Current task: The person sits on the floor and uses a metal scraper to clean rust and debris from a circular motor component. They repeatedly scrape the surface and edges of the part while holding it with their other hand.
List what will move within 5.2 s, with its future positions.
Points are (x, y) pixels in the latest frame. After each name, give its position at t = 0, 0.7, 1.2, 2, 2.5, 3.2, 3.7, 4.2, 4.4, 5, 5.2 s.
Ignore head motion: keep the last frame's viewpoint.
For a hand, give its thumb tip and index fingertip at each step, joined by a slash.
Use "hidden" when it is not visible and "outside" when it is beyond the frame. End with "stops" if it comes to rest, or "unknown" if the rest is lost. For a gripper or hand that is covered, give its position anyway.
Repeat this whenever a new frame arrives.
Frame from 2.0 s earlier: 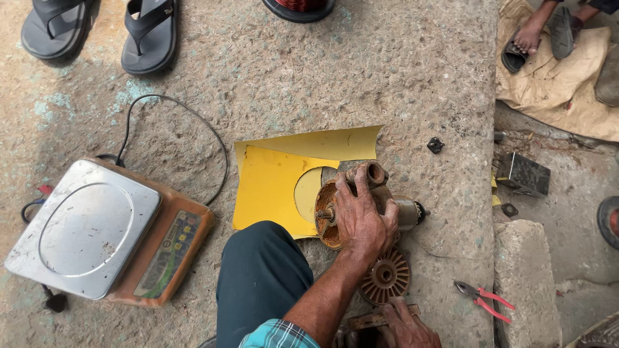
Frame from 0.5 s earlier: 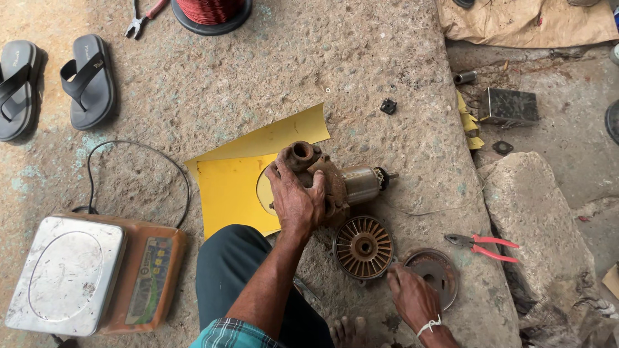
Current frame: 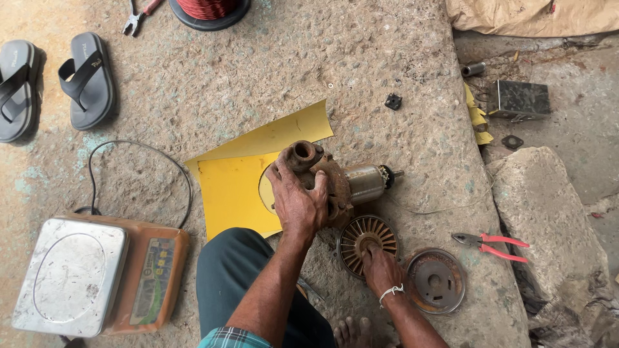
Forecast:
round vaned impeller: (368, 246) (392, 255) (439, 261) (365, 245) stops
right hand: (366, 252)/(371, 246) (400, 257)/(396, 254) (440, 264)/(447, 263) (377, 250)/(376, 245) (459, 225)/(460, 234) (430, 251)/(433, 249) (426, 246)/(427, 244) (385, 248)/(397, 243) (382, 249)/(398, 249) (374, 260)/(384, 263) (374, 259)/(387, 260)

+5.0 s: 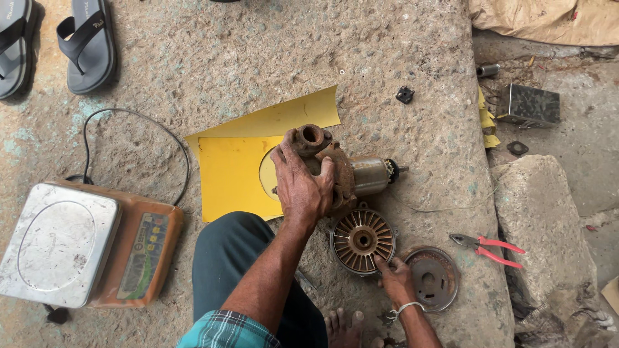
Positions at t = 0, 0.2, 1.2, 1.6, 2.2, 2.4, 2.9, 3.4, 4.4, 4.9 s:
rusty circular cover plate: (428, 278) (428, 278) (428, 278) (428, 278) (429, 275) (421, 275) (407, 294) (357, 292) (365, 284) (366, 272)
left hand: (328, 160)/(291, 129) (327, 161)/(289, 130) (326, 157)/(289, 128) (326, 158)/(289, 128) (323, 155)/(285, 125) (324, 157)/(283, 127) (344, 259)/(337, 250) (354, 279)/(348, 279) (343, 270)/(337, 262) (347, 273)/(328, 258)
right hand: (375, 257)/(384, 260) (375, 255)/(387, 258) (383, 261)/(392, 260) (448, 262)/(462, 254) (452, 265)/(467, 271) (442, 268)/(463, 262) (426, 290)/(439, 276) (372, 319)/(370, 292) (418, 300)/(418, 278) (405, 297)/(406, 282)

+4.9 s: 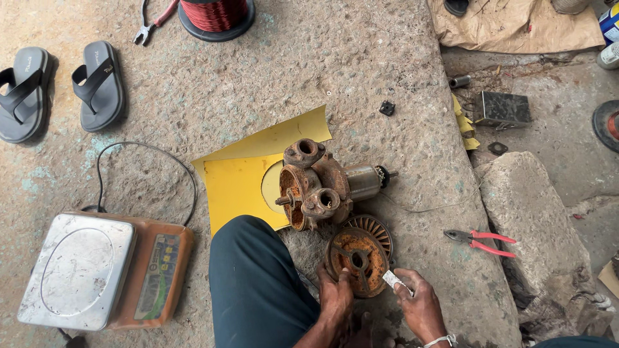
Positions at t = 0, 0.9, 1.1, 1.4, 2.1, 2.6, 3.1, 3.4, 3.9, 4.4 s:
small flat metal scraper: (395, 281) (391, 275) (400, 286) (403, 281) hidden hidden (418, 279) (395, 265) (391, 270) (394, 273)
left hand: (342, 269)/(324, 258) (344, 272)/(318, 258) (344, 273)/(318, 257) (344, 272)/(314, 257) (337, 276)/(320, 256) (337, 273)/(321, 255) (345, 261)/(313, 257) (353, 269)/(334, 260) (357, 270)/(324, 253) (359, 262)/(343, 257)
right hand: (396, 285)/(397, 272) (391, 284)/(400, 271) (391, 285)/(394, 280) (398, 283)/(398, 279) (377, 305)/(380, 289) (379, 304)/(384, 301) (401, 271)/(409, 275) (400, 268)/(403, 265) (401, 275)/(403, 266) (383, 270)/(393, 268)

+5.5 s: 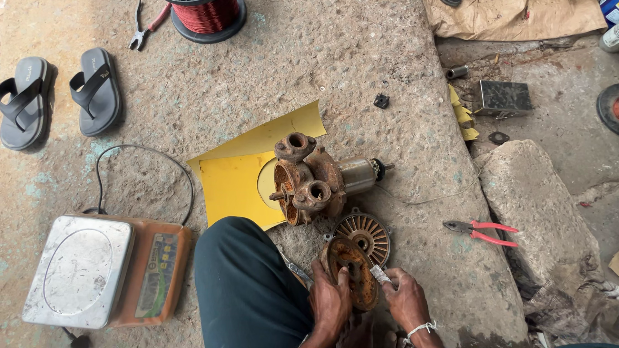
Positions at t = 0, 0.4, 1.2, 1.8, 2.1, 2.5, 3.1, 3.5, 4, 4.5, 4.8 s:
rusty circular cover plate: (351, 273) (350, 270) (345, 266) (344, 264) (344, 270) (344, 272) (345, 270) (343, 265) (341, 258) (343, 264) (343, 264)
small flat metal scraper: (381, 276) (388, 281) (365, 253) (373, 265) (372, 272) (369, 264) (373, 298) (375, 279) (371, 261) (375, 256) (377, 254)
left hand: (343, 270)/(318, 258) (346, 267)/(316, 239) (332, 255)/(315, 234) (332, 257)/(314, 235) (333, 259)/(314, 237) (333, 259)/(315, 237) (337, 257)/(318, 233) (337, 253)/(319, 231) (336, 252)/(316, 230) (337, 255)/(315, 233) (334, 250)/(310, 234)
right hand: (385, 284)/(389, 276) (385, 288)/(392, 278) (377, 258)/(371, 244) (374, 271)/(375, 257) (377, 273)/(375, 259) (383, 276)/(373, 257) (380, 309)/(377, 297) (382, 283)/(375, 273) (371, 272)/(374, 264) (366, 248)/(361, 235) (377, 257)/(384, 251)

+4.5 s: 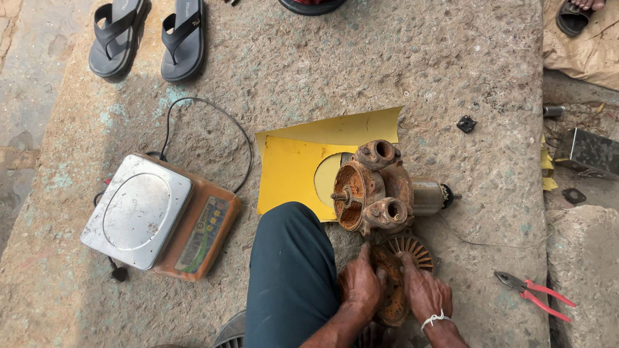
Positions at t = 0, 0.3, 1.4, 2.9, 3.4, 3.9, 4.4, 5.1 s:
rusty circular cover plate: (387, 284) (385, 284) (386, 273) (387, 269) (386, 270) (388, 268) (388, 277) (404, 274)
small flat metal scraper: (418, 284) (422, 282) (378, 288) (380, 287) (376, 268) (389, 265) (437, 303) (446, 298)
left hand: (382, 273)/(364, 242) (379, 266)/(356, 240) (359, 242)/(376, 246) (359, 241)/(375, 242) (360, 241)/(376, 245) (362, 242)/(377, 245) (379, 246)/(373, 251) (392, 267)/(395, 263)
right hand: (411, 272)/(409, 256) (422, 286)/(429, 281) (381, 304)/(384, 284) (378, 304)/(377, 283) (375, 289)/(378, 266) (386, 281)/(388, 263) (441, 311)/(445, 295) (454, 300)/(450, 292)

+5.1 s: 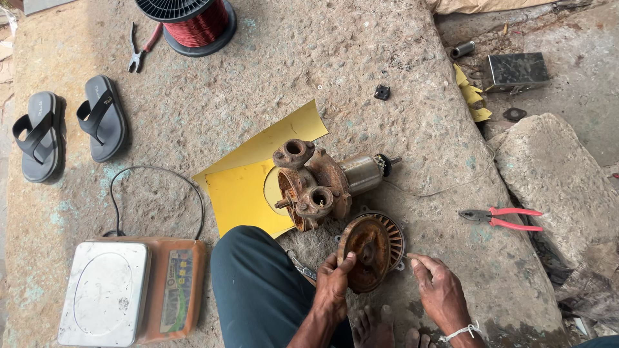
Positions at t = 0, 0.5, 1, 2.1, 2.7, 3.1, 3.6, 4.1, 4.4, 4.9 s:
rusty circular cover plate: (365, 253) (382, 238) (387, 235) (360, 275) (356, 278) (356, 274) (357, 274) (355, 269) (355, 272) (356, 274)
small flat metal scraper: (410, 259) (431, 261) (441, 256) (391, 272) (383, 279) (384, 279) (385, 280) (379, 271) (381, 279) (372, 260)
left hand: (350, 252)/(355, 247) (345, 243)/(359, 234) (348, 245)/(360, 228) (350, 275)/(324, 248) (338, 266)/(323, 245) (339, 264)/(325, 243) (337, 258)/(324, 238) (336, 259)/(322, 242) stops
right hand: (415, 258)/(414, 252) (438, 249)/(432, 236) (445, 246)/(442, 228) (392, 277)/(396, 264) (386, 289)/(392, 273) (385, 287)/(390, 276) (383, 281)/(388, 270) (382, 276)/(385, 268) (387, 283)/(388, 272) (382, 269)/(382, 261)

